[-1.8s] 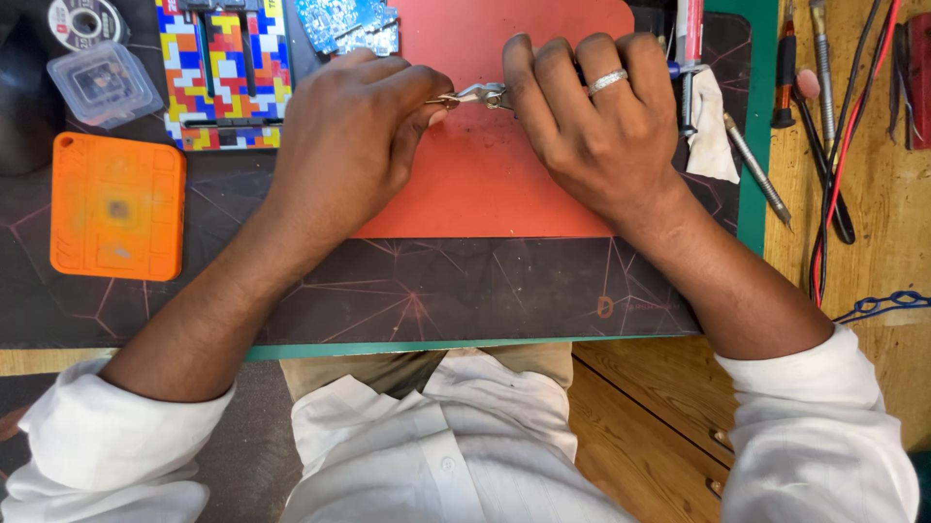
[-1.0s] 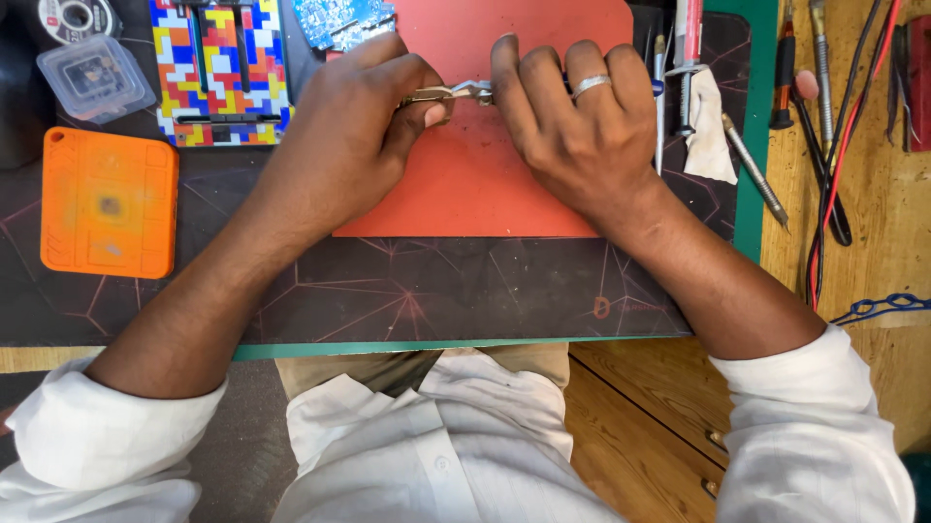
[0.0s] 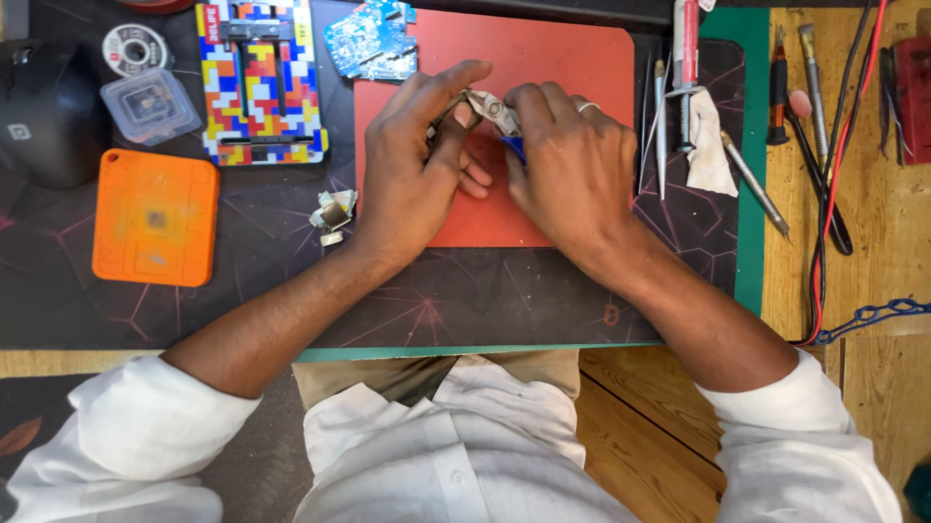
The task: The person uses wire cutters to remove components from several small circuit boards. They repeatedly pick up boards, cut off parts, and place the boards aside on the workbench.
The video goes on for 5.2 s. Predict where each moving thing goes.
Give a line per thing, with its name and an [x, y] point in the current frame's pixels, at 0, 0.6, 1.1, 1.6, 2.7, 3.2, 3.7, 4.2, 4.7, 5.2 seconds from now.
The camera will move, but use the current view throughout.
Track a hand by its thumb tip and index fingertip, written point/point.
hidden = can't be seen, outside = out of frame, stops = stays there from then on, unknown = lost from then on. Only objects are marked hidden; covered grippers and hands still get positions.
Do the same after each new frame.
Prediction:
blue-handled wire cutters: [508, 131] [510, 134] [576, 102] [520, 113] [564, 68] [561, 129] [568, 136] [569, 138] [556, 148] [553, 152]
small green circuit board: [448, 112] [450, 113] [447, 87] [457, 106] [451, 79] [468, 104] [477, 110] [474, 111] [471, 120] [461, 108]
small yellowish metal strip: hidden hidden hidden hidden hidden [523, 86] [535, 93] [535, 91] [519, 118] [426, 72]
left hand: [468, 112]/[489, 67] [460, 124]/[479, 63] [459, 92]/[458, 36] [480, 108]/[490, 72] [456, 93]/[481, 38] [487, 111]/[490, 71] [493, 118]/[500, 74] [489, 126]/[482, 64] [518, 140]/[506, 99] [419, 84]/[417, 73]
right hand: [517, 147]/[522, 108] [516, 152]/[518, 109] [557, 97]/[582, 76] [531, 133]/[527, 62] [542, 102]/[576, 62] [559, 134]/[563, 92] [555, 128]/[557, 108] [554, 131]/[553, 109] [541, 146]/[539, 115] [536, 158]/[529, 101]

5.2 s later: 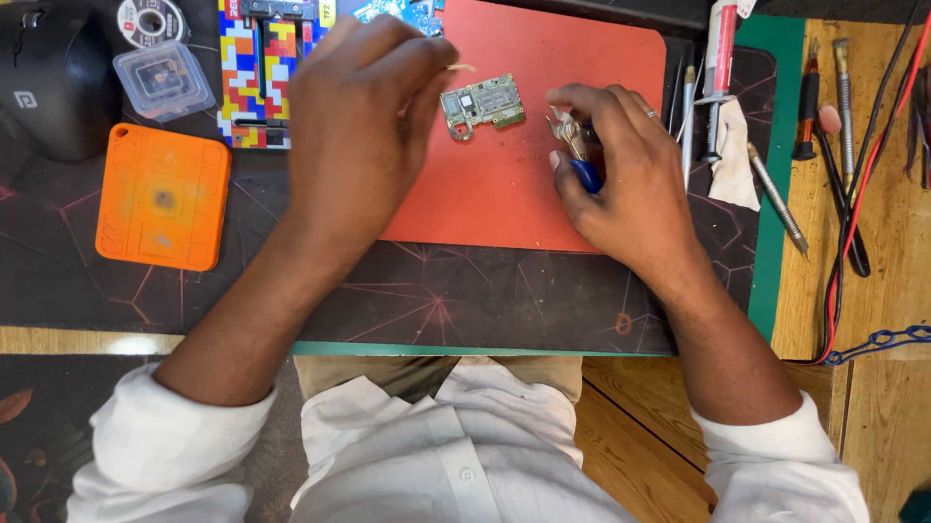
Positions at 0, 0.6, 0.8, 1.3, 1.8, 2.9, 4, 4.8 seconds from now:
blue-handled wire cutters: [580, 157] [554, 182] [549, 184] [612, 123] [610, 133] [676, 84] [618, 107] [595, 130]
small green circuit board: [483, 106] [483, 106] [483, 106] [483, 106] [483, 106] [491, 103] [497, 143] [505, 94]
small yellowish metal strip: [458, 67] [343, 174] [337, 168] stops
left hand: [449, 78]/[448, 67] [309, 171]/[336, 156] [300, 173]/[326, 142] [512, 184]/[504, 172] [397, 208]/[386, 192] [477, 143]/[455, 84] [476, 179]/[507, 109] [496, 130]/[512, 60]
right hand: [561, 161]/[560, 102] [528, 181]/[537, 157] [524, 180]/[539, 165] [582, 125]/[588, 116] [579, 137]/[585, 119] [629, 138]/[638, 52] [580, 126]/[602, 58] [559, 148]/[586, 93]

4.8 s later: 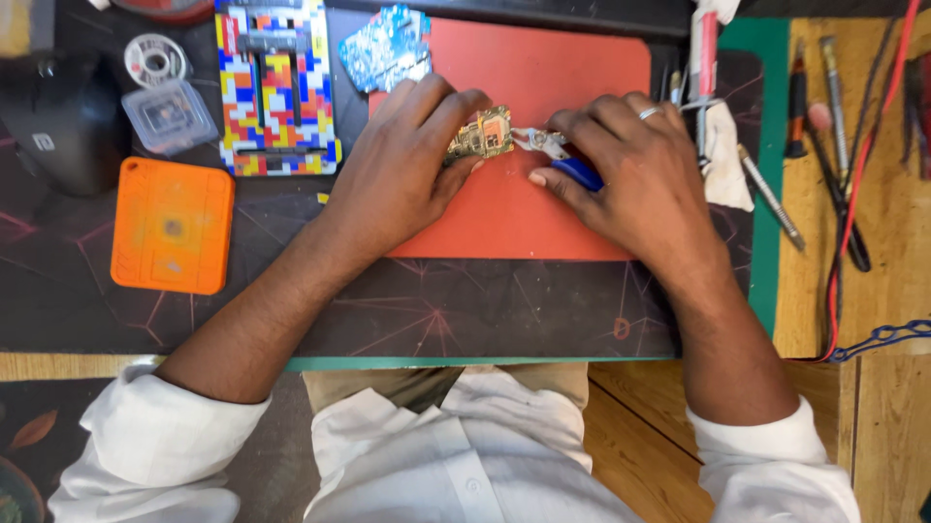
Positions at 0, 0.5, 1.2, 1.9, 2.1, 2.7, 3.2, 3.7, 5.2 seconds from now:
blue-handled wire cutters: [567, 161] [558, 209] [599, 125] [604, 152] [596, 156] [627, 149] [624, 162] [617, 159] [627, 155]
small green circuit board: [479, 135] [495, 194] [501, 113] [498, 132] [492, 132] [487, 94] [516, 76] [514, 66] [350, 9]
left hand: [475, 167]/[482, 104] [484, 228]/[496, 174] [513, 125]/[507, 68] [507, 170]/[522, 100] [507, 168]/[514, 101] [484, 105]/outside [502, 125]/outside [486, 124]/outside outside
right hand: [536, 180]/[556, 128] [525, 224]/[545, 170] [573, 147]/[591, 87] [564, 172]/[596, 103] [559, 170]/[594, 101] [584, 165]/[619, 105] [574, 176]/[613, 112] [572, 169]/[615, 108] [582, 163]/[618, 104]

